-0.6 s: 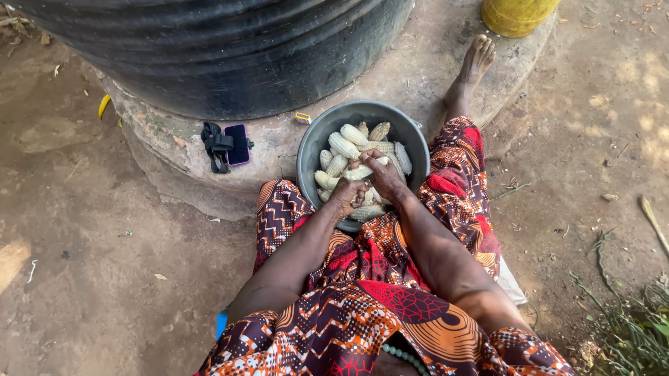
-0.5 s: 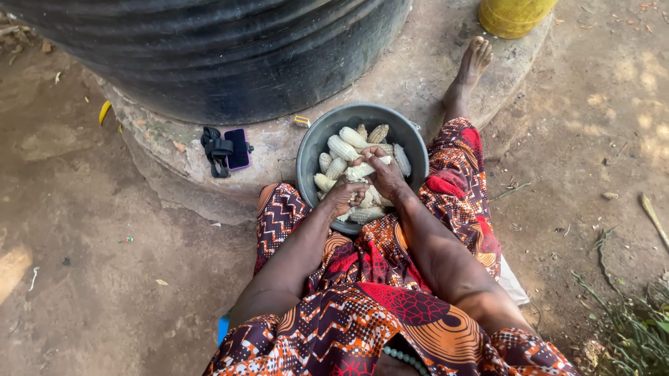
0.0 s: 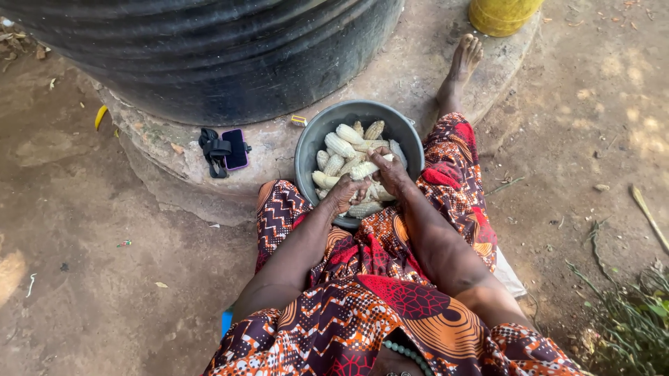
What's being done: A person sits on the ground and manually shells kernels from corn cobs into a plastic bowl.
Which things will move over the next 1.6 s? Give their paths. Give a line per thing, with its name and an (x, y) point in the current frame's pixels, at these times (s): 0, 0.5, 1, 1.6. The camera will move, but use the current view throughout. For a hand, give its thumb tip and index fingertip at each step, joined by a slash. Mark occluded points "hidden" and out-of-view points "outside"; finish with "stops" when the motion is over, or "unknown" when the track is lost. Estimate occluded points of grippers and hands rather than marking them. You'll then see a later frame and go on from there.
white corn cob: (369, 167) (358, 175) (351, 182) (348, 182)
left hand: (370, 182)/(365, 188) (346, 155)/(352, 168) (345, 161)/(343, 168) (340, 159)/(343, 164)
right hand: (369, 150)/(372, 157) (367, 178)/(367, 168) outside outside

